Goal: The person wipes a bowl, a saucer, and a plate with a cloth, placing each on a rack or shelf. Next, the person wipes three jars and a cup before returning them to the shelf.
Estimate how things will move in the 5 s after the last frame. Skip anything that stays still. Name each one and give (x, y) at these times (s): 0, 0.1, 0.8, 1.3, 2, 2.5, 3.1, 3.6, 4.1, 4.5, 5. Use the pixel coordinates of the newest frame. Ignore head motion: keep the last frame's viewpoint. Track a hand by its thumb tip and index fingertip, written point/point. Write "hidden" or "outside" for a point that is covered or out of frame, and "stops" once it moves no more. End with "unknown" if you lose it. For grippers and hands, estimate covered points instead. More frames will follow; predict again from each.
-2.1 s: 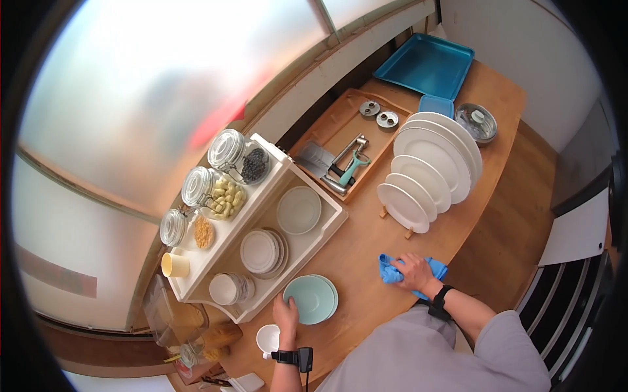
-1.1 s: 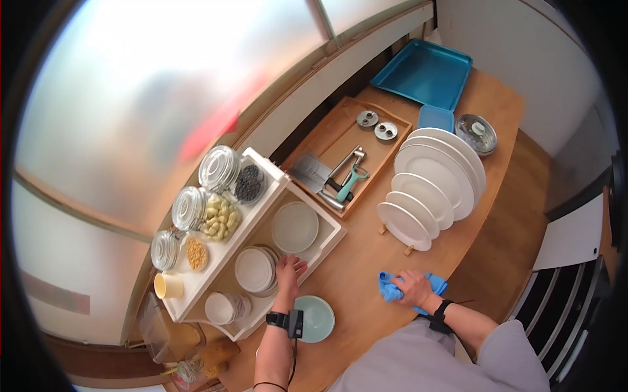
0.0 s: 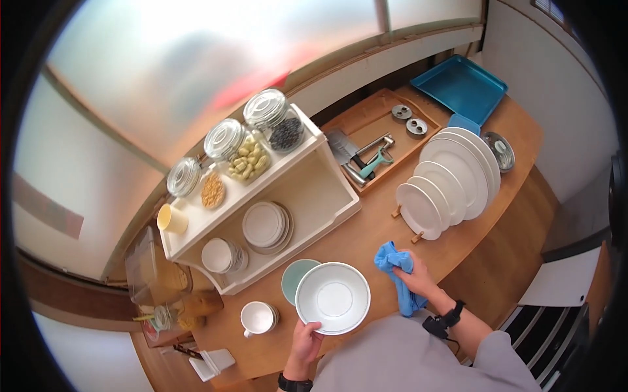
blue cloth: (397, 271) (385, 277) (391, 291) (390, 317) (351, 313) (362, 323) (359, 307) (353, 333) (354, 310) (366, 328) (369, 295)
white patterned bowl: (333, 298) (335, 299) (346, 299) (342, 300) (326, 333) (310, 302) (339, 336) (308, 293) (316, 316) (299, 281) (328, 312)
left hand: (319, 324)/(315, 303) (322, 325)/(314, 304) (330, 331)/(316, 294) (318, 327)/(309, 296) (331, 314)/(331, 298) (301, 290)/(302, 279) (335, 310)/(334, 295) (309, 288)/(312, 277) (328, 303)/(327, 286) (290, 279)/(287, 270) (320, 298)/(320, 291)
right hand: (393, 271)/(397, 257) (386, 279)/(389, 259) (373, 300)/(361, 291) (381, 334)/(362, 328) (352, 315)/(343, 302) (346, 309)/(342, 298) (344, 294)/(340, 286) (350, 341)/(345, 324) (335, 291)/(332, 280) (349, 314)/(347, 303) (360, 274)/(357, 266)

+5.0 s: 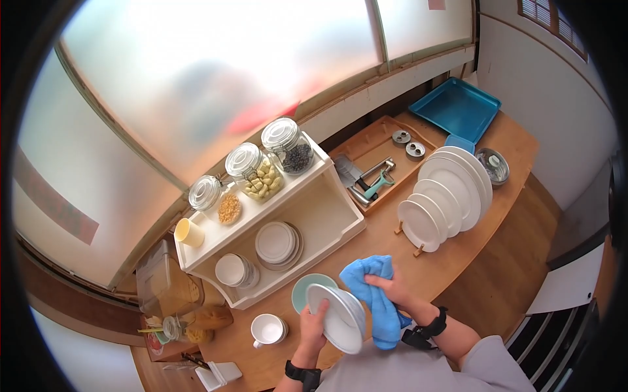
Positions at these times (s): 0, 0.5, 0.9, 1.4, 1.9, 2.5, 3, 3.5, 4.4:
blue cloth: (374, 296) (382, 279) (358, 301) (365, 299) (409, 290) (412, 287) (410, 288) (410, 290) (423, 284)
white patterned bowl: (337, 317) (316, 285) (336, 279) (349, 295) (313, 304) (364, 269) (363, 270) (364, 271) (373, 277)
left hand: (329, 303)/(329, 297) (314, 309)/(308, 291) (330, 313)/(315, 285) (334, 319)/(327, 293) (302, 326)/(298, 309) (357, 287)/(354, 273) (356, 285)/(360, 281) (342, 316)/(346, 312) (364, 298)/(362, 285)
right hand: (365, 277)/(362, 270) (380, 266)/(380, 251) (339, 311)/(324, 300) (351, 307)/(336, 299) (402, 279)/(403, 273) (409, 275)/(412, 268) (407, 274)/(409, 270) (407, 275)/(409, 271) (424, 275)/(426, 264)

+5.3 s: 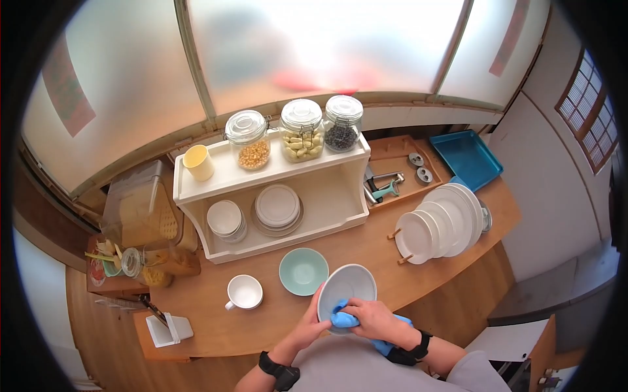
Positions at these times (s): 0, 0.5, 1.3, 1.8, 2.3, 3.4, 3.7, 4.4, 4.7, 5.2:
blue cloth: (358, 320) (345, 330) (321, 305) (356, 332) (366, 306) (397, 287) (395, 291) (393, 275) (392, 278) (386, 271)
white patterned bowl: (347, 296) (339, 306) (323, 354) (293, 301) (335, 298) (334, 193) stops
mint green bowl: (303, 271) (303, 271) (303, 271) (303, 271) (303, 271) (303, 271) (303, 271) (326, 272) (336, 280) (358, 276)
left hand: (331, 322)/(322, 285) (321, 332)/(317, 290) (312, 320)/(313, 309) (272, 281)/(275, 275) (325, 270)/(325, 265) (326, 215)/(316, 211) (298, 262)/(292, 249) (325, 287)/(320, 273) (340, 302)/(340, 281) (351, 300)/(343, 263)
right hand: (352, 324)/(342, 314) (336, 334)/(323, 321) (321, 313)/(313, 301) (342, 332)/(336, 320) (354, 288)/(349, 280) (397, 284)/(395, 278) (393, 288)/(392, 282) (393, 268)/(392, 257) (387, 272)/(385, 261) (386, 272)/(387, 257)

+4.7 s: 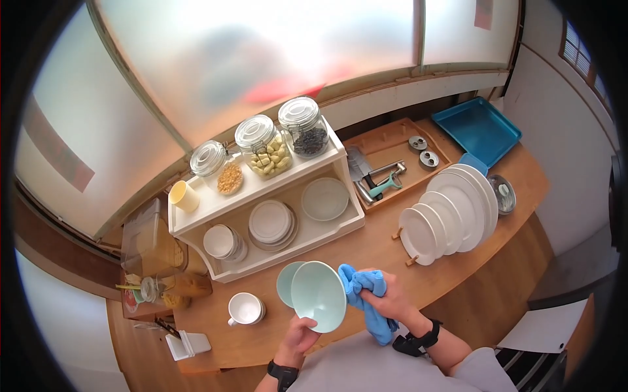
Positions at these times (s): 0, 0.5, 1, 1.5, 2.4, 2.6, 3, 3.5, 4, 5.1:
blue cloth: (367, 297) (359, 288) (384, 299) (396, 304) (361, 291) (373, 316) (391, 306) (382, 305) (387, 301) (398, 275)
mint green bowl: (318, 296) (340, 291) (345, 298) (343, 300) (362, 338) (344, 312) (340, 311) (326, 299) (319, 278) (324, 235)
left hand: (317, 321)/(320, 297) (329, 319)/(319, 279) (327, 322)/(324, 283) (321, 315)/(323, 285) (350, 308)/(350, 303) (323, 290)/(324, 286) (323, 284)/(323, 283) (315, 281)/(315, 276) (302, 276)/(308, 269) (312, 254)/(307, 238)
right hand: (362, 290)/(358, 277) (362, 289)/(360, 274) (371, 299)/(362, 287) (382, 317)/(368, 309) (361, 296)/(353, 284) (351, 303)/(345, 293) (387, 298)/(383, 288) (376, 298)/(373, 287) (382, 296)/(382, 282) (392, 275)/(391, 261)

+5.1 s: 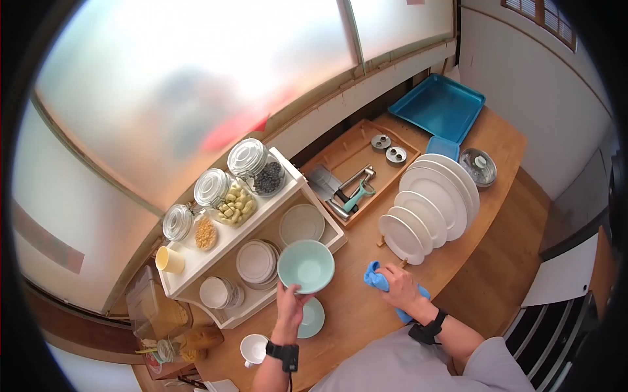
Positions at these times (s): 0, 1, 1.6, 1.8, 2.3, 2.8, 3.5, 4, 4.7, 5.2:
blue cloth: (388, 286) (399, 291) (392, 297) (392, 301) (355, 309) (360, 328) (390, 334) (369, 333) (366, 335) (366, 338)
mint green bowl: (305, 267) (301, 225) stops
mint green bowl: (309, 318) (309, 318) (293, 314) (298, 316) (323, 311) (345, 313) (345, 332) (342, 362) (325, 344) (309, 316)
left hand: (299, 287)/(291, 272) (295, 239)/(287, 237) (299, 331)/(280, 327) (303, 331)/(296, 327) (318, 328)/(314, 311) (337, 333)/(318, 301) (329, 343)/(324, 313) (324, 334)/(332, 332) (308, 318)/(310, 319) (287, 310)/(296, 304)
right hand: (382, 287)/(377, 275) (387, 293)/(387, 280) (386, 298)/(385, 280) (394, 305)/(388, 285) (358, 314)/(355, 293) (352, 330)/(338, 324) (372, 344)/(359, 341) (361, 331)/(347, 321) (356, 334)/(351, 325) (356, 335)/(352, 326)

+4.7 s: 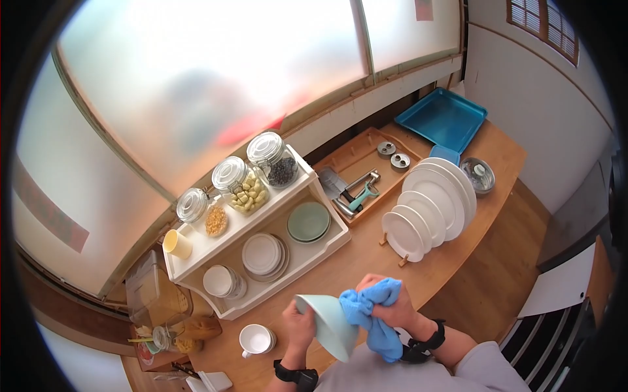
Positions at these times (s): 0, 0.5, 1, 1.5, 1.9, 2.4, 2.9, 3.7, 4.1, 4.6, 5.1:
blue cloth: (372, 311) (371, 313) (374, 298) (370, 283) (406, 292) (404, 288) (402, 289) (388, 300) (387, 303) (310, 337) (306, 349)
mint green bowl: (331, 323) (316, 295) (348, 287) (344, 281) (297, 227) (306, 212) (307, 216) (300, 222) stops
white cup with handle: (255, 339) (255, 339) (255, 339) (255, 339) (255, 339) (255, 339) (255, 339) (252, 339) (258, 338) (273, 342) (291, 335)
left hand: (313, 300)/(315, 302) (294, 291)/(302, 287) (325, 292)/(323, 283) (327, 283)/(326, 276) (290, 243)/(284, 239) (292, 220)/(290, 220) (297, 229)/(290, 227) (237, 351)/(235, 355) (250, 346)/(256, 355) (259, 355)/(273, 357) (283, 355)/(284, 359)
right hand: (362, 309)/(358, 300) (362, 311)/(359, 301) (348, 294)/(347, 289) (361, 286)/(355, 276) (395, 292)/(393, 281) (392, 289)/(393, 278) (390, 289)/(392, 279) (388, 309)/(382, 288) (386, 308)/(384, 289) (311, 336)/(307, 316) (289, 347)/(281, 339)

